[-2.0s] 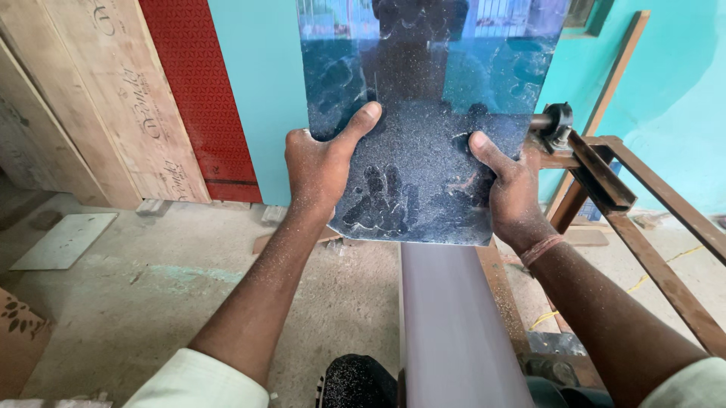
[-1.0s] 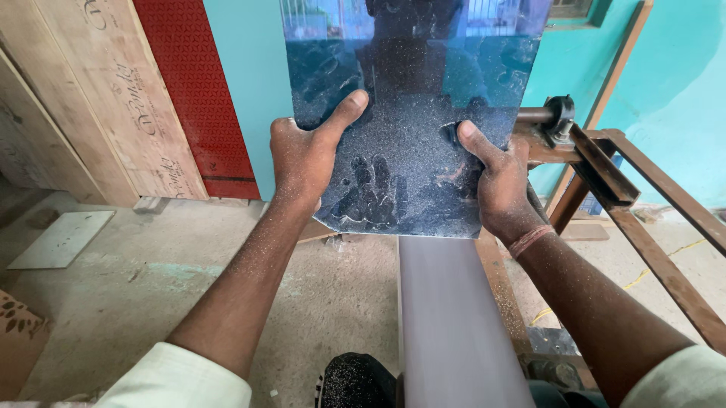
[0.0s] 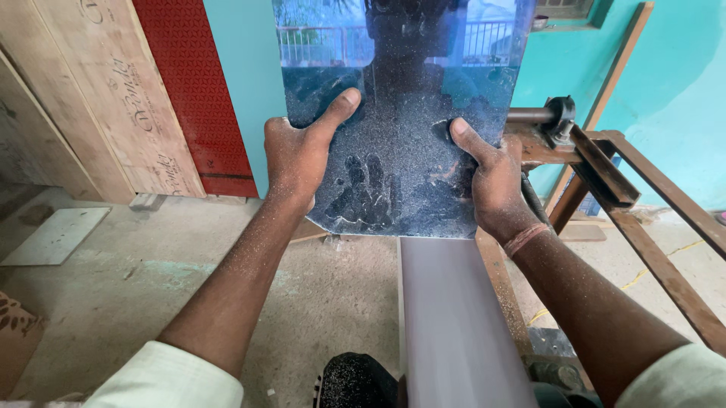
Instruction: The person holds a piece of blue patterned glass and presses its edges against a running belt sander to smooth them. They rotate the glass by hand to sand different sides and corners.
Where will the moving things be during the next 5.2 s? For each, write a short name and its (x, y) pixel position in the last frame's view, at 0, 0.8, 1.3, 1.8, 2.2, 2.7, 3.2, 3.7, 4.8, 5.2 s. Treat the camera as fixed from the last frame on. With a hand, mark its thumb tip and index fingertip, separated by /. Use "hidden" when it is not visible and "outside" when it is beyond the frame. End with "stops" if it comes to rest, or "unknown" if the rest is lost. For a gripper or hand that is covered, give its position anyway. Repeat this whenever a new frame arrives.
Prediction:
blue patterned glass panel: (400, 102) (421, 103) (421, 104) (429, 104) (441, 103) (457, 101) (479, 101) (497, 100) (500, 106) (452, 105)
left hand: (353, 101)/(333, 119) (376, 101)/(349, 121) (374, 104)/(343, 121) (382, 103)/(340, 121) (392, 101)/(353, 125) (405, 100)/(351, 111) (425, 100)/(389, 137) (441, 98)/(401, 138) (447, 101)/(405, 140) (393, 103)/(370, 130)
right hand: (456, 126)/(451, 127) (473, 121)/(472, 122) (478, 118)/(480, 126) (486, 117)/(493, 117) (494, 119)/(498, 117) (506, 120)/(506, 120) (528, 118)/(544, 124) (539, 122)/(532, 123) (550, 124)/(558, 109) (506, 121)/(503, 124)

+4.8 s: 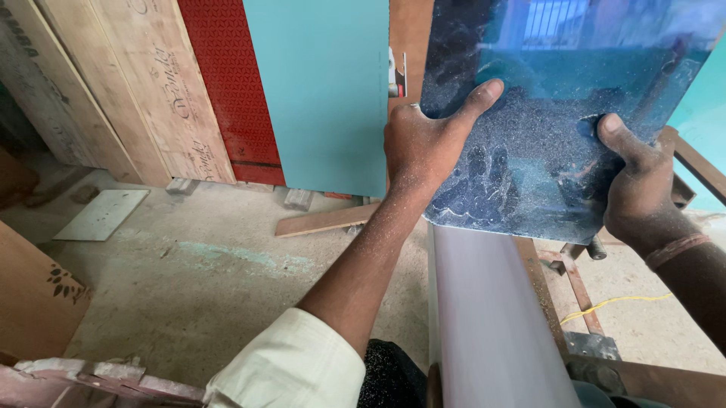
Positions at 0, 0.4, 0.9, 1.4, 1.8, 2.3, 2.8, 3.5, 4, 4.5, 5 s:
blue patterned glass panel: (550, 102) (499, 100) (444, 95) (452, 101) (521, 110) (571, 111) (487, 96) (432, 90) (437, 94) (436, 95) (447, 94)
left hand: (495, 95)/(446, 134) (440, 95)/(411, 123) (385, 96)/(367, 106) (399, 88)/(376, 117) (466, 99)/(433, 132) (511, 105)/(458, 147) (428, 97)/(399, 114) (376, 99)/(361, 105) (385, 95)/(367, 108) (389, 87)/(321, 96) (398, 91)/(374, 113)
right hand: (604, 123)/(610, 107) (555, 118)/(550, 121) (502, 117)/(489, 113) (507, 115)/(499, 119) (576, 124)/(565, 137) (630, 138)/(619, 127) (550, 128)/(558, 107) (492, 123)/(483, 129) (498, 119)/(489, 127) (501, 116)/(487, 123) (512, 110)/(492, 125)

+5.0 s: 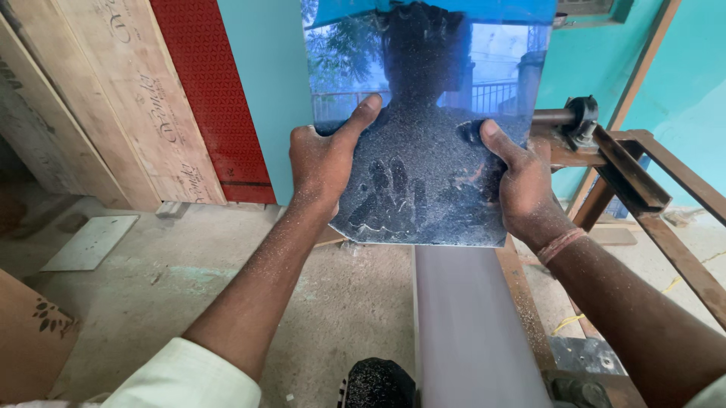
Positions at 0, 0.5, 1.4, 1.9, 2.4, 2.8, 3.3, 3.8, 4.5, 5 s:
blue patterned glass panel: (425, 110) (415, 103) (512, 116) (443, 106) (466, 154) (468, 101) (456, 100) (434, 105) (443, 106) (443, 106)
left hand: (376, 110)/(357, 131) (366, 93)/(304, 120) (429, 97)/(390, 84) (372, 99)/(368, 129) (407, 145)/(399, 155) (405, 152)/(384, 131) (402, 159)/(365, 157) (392, 154)/(358, 155) (392, 158)/(375, 162) (393, 159)/(373, 171)
right hand: (488, 123)/(472, 137) (490, 89)/(493, 116) (454, 65)/outside (552, 77)/(575, 120) (527, 150)/(531, 175) (528, 139)/(521, 145) (515, 144)/(510, 147) (498, 141)/(494, 144) (504, 141)/(493, 154) (504, 142)/(494, 156)

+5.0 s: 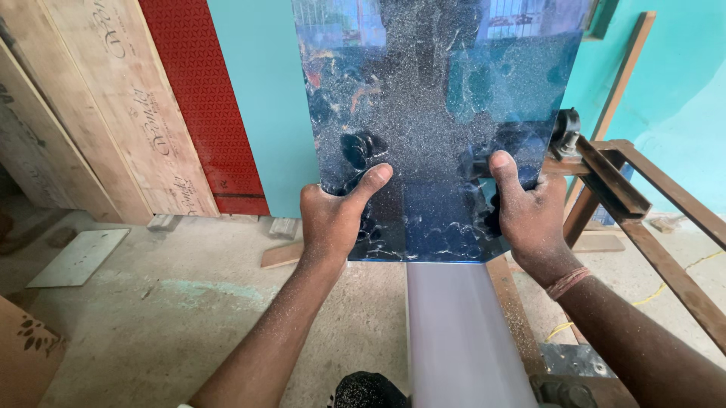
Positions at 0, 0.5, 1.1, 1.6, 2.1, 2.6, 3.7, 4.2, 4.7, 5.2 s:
blue patterned glass panel: (433, 120) (439, 120) (454, 120) (455, 122) (464, 123) (486, 123) (523, 128) (526, 128) (533, 129) (542, 131)
left hand: (385, 174)/(366, 184) (389, 174)/(365, 183) (399, 173)/(377, 179) (401, 171)/(381, 182) (408, 174)/(381, 187) (424, 175)/(405, 180) (450, 180)/(434, 208) (455, 181)/(445, 195) (462, 178)/(442, 171) (468, 180)/(452, 207)
right hand: (495, 157)/(485, 169) (501, 157)/(488, 170) (514, 158)/(506, 177) (514, 156)/(503, 174) (523, 155)/(511, 174) (542, 155)/(537, 194) (583, 153)/(590, 166) (584, 155)/(573, 171) (592, 152)/(583, 164) (602, 153)/(592, 163)

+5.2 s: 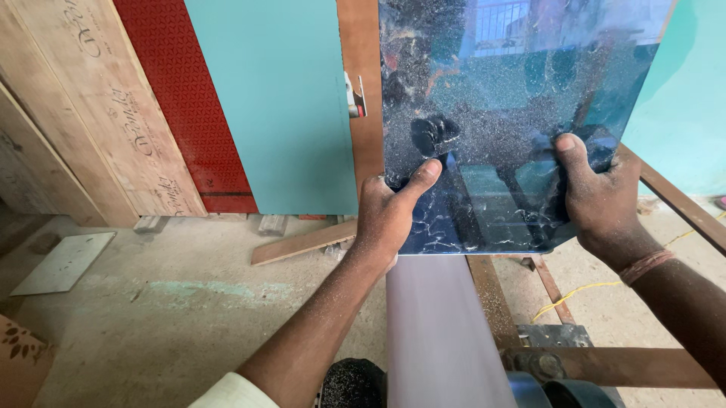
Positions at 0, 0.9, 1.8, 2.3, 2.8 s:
blue patterned glass panel: (506, 119) (505, 119) (411, 117) (392, 117) (401, 117)
left hand: (436, 168)/(423, 195) (432, 166)/(423, 190) (350, 168)/(328, 158) (320, 160)/(304, 159) (337, 159)/(294, 154)
right hand: (562, 139)/(556, 149) (562, 141)/(553, 160) (479, 143)/(470, 158) (455, 144)/(448, 143) (461, 146)/(453, 158)

